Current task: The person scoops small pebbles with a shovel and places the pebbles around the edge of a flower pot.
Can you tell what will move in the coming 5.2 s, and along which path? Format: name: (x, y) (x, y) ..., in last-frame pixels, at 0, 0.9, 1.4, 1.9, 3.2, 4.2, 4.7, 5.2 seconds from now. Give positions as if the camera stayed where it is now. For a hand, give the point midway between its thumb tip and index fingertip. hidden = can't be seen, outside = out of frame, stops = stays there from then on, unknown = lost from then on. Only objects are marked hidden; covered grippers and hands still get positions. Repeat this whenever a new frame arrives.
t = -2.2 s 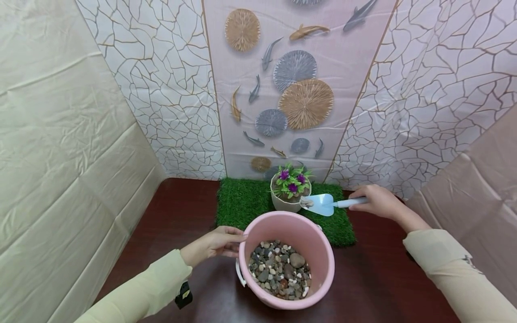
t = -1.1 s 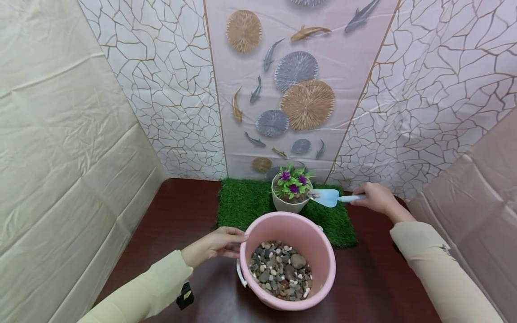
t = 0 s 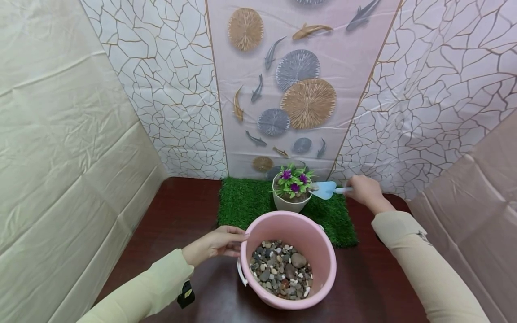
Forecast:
light blue shovel: (332, 190) (330, 187) (333, 187) (338, 187) (320, 206) (295, 245) (292, 256) (285, 263)
right hand: (349, 192) (350, 187) (352, 189) (357, 189) (344, 207) (319, 241) (313, 249) (307, 255)

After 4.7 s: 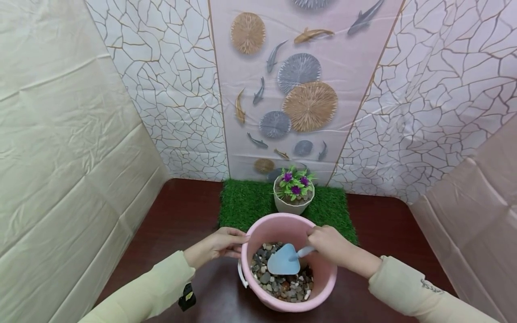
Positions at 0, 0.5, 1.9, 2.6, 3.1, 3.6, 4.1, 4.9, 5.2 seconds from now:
light blue shovel: (293, 257) (286, 265) (279, 257) (284, 249) (291, 238) (304, 223) (320, 214) (338, 203) (341, 197)
scoop of pebbles with a flat gray stone: hidden (267, 275) (255, 265) (259, 256) (266, 243) (279, 225) (296, 212) (316, 197) (318, 192)
right hand: (313, 251) (307, 257) (302, 250) (307, 244) (314, 233) (328, 221) (343, 213) (359, 203) (359, 199)

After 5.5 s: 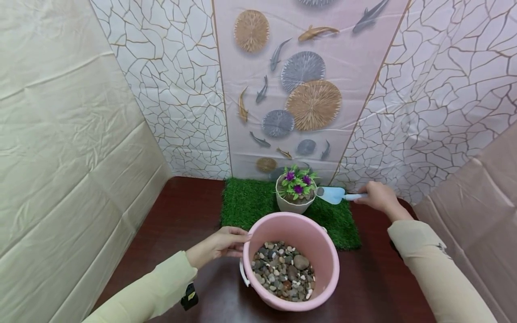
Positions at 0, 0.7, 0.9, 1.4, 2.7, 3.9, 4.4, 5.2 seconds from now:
light blue shovel: (341, 196) (337, 190) (336, 188) (337, 186) (330, 203) (306, 231) (300, 250) (289, 266)
right hand: (360, 197) (354, 193) (354, 190) (355, 189) (352, 205) (330, 231) (320, 243) (309, 257)

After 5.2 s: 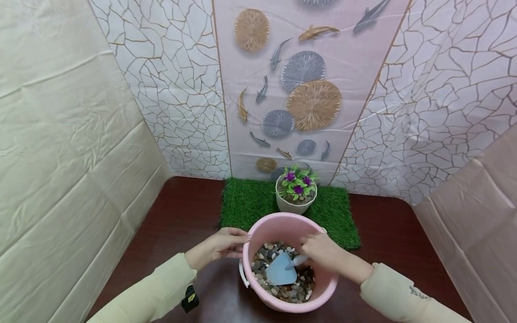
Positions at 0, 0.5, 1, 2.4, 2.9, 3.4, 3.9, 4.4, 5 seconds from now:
light blue shovel: (289, 266) (287, 267) (288, 265) (304, 233) (321, 219) (334, 210) (342, 202) (341, 198) (336, 191)
scoop of brown and white pebbles: hidden hidden (264, 273) (278, 234) (295, 217) (309, 207) (317, 197) (319, 192) (316, 189)
right hand: (309, 258) (306, 262) (310, 258) (328, 231) (345, 218) (358, 210) (362, 204) (361, 199) (354, 193)

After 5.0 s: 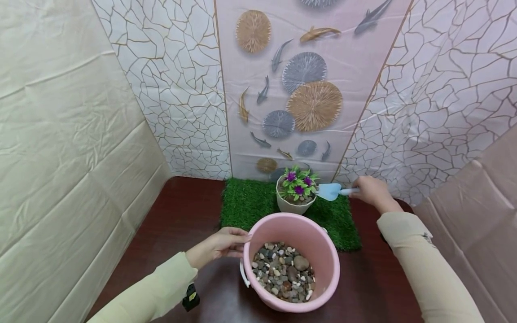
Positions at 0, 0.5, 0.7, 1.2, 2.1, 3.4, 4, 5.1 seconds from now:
light blue shovel: (337, 191) (334, 185) (334, 183) (336, 183) (348, 191) (303, 218) (295, 241) (284, 257)
right hand: (354, 193) (353, 187) (351, 184) (355, 185) (369, 194) (328, 218) (319, 237) (306, 252)

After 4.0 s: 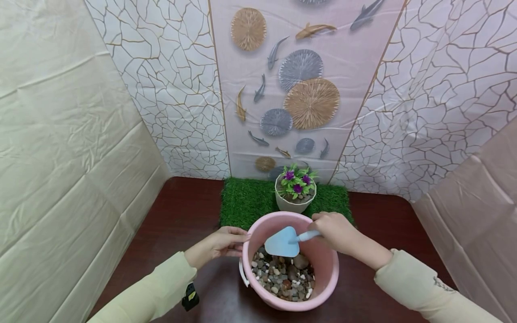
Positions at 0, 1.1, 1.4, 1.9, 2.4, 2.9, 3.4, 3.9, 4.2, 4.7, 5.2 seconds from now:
light blue shovel: (293, 240) (283, 256) (283, 255) (280, 262) (283, 254) (286, 249) (291, 240) (298, 232) (304, 226) (318, 213) (331, 205)
scoop of mixed gray and beige pebbles: hidden hidden hidden (260, 272) (259, 264) (261, 258) (265, 247) (273, 238) (279, 230) (293, 215) (307, 204)
right hand: (318, 236) (305, 250) (303, 250) (301, 255) (303, 248) (307, 244) (312, 235) (320, 229) (326, 222) (342, 212) (355, 205)

